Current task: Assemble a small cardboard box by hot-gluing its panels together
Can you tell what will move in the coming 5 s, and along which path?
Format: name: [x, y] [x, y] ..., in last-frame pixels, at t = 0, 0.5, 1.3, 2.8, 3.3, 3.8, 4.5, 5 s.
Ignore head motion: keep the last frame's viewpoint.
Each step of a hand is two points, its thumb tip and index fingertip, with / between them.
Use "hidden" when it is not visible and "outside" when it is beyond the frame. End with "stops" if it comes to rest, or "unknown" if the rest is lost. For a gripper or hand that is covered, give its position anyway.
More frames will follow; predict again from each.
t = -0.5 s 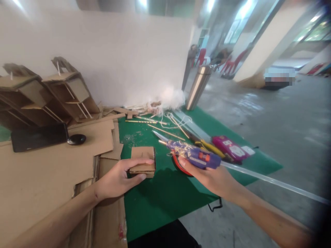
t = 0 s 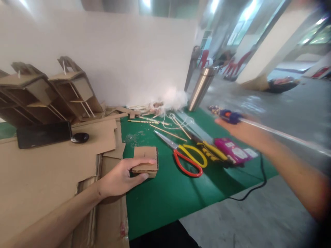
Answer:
blue hot glue gun: [212, 130] [218, 117] [220, 118] [214, 121] stops
left hand: [146, 174]/[156, 164] [147, 173]/[156, 164] [146, 174]/[155, 164] [147, 165]/[147, 148] [145, 167]/[146, 156] [145, 167]/[146, 156] [141, 168]/[150, 158] [142, 167]/[148, 162]

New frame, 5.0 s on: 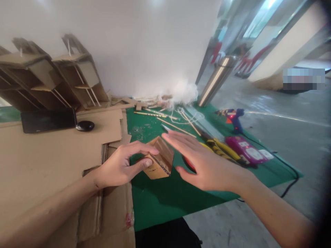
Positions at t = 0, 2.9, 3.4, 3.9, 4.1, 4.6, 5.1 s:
blue hot glue gun: [234, 116] hidden hidden [203, 190] [202, 190] [201, 191] [198, 191]
left hand: [151, 160]/[157, 155] [150, 174]/[158, 164] stops

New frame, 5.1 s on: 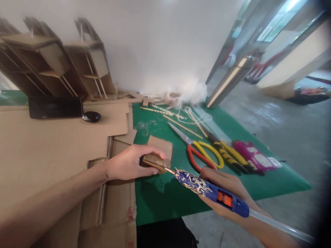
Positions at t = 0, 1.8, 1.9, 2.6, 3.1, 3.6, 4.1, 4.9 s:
blue hot glue gun: [210, 192] hidden [214, 192] [191, 180] [196, 181] [214, 185] [206, 183] [206, 181]
left hand: [156, 171]/[165, 160] [157, 171]/[166, 161] [157, 172]/[166, 161] [157, 174]/[166, 161] [158, 177]/[163, 156] [162, 171]/[164, 151] stops

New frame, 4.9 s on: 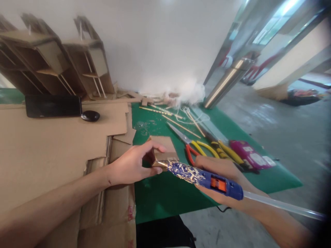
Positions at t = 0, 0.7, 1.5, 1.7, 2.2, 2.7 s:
blue hot glue gun: [204, 179] [208, 179] [205, 177] [207, 177] [210, 178] [214, 178]
right hand: [194, 178]/[200, 180] [195, 177]/[204, 180] [195, 178]/[203, 179] [197, 178]/[206, 180] [199, 177]/[208, 180] [202, 177]/[211, 180]

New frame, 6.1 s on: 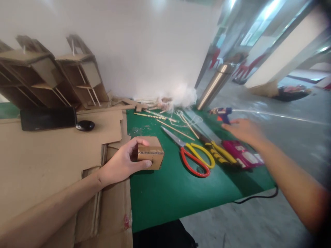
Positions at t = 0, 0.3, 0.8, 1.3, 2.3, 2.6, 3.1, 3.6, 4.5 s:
left hand: [152, 162]/[148, 148] [153, 160]/[146, 146] [148, 153]/[144, 140] [148, 151]/[145, 138] [146, 152]/[145, 139] [147, 152]/[145, 139] [150, 163]/[152, 137] [152, 166]/[155, 142] [154, 157]/[149, 155]

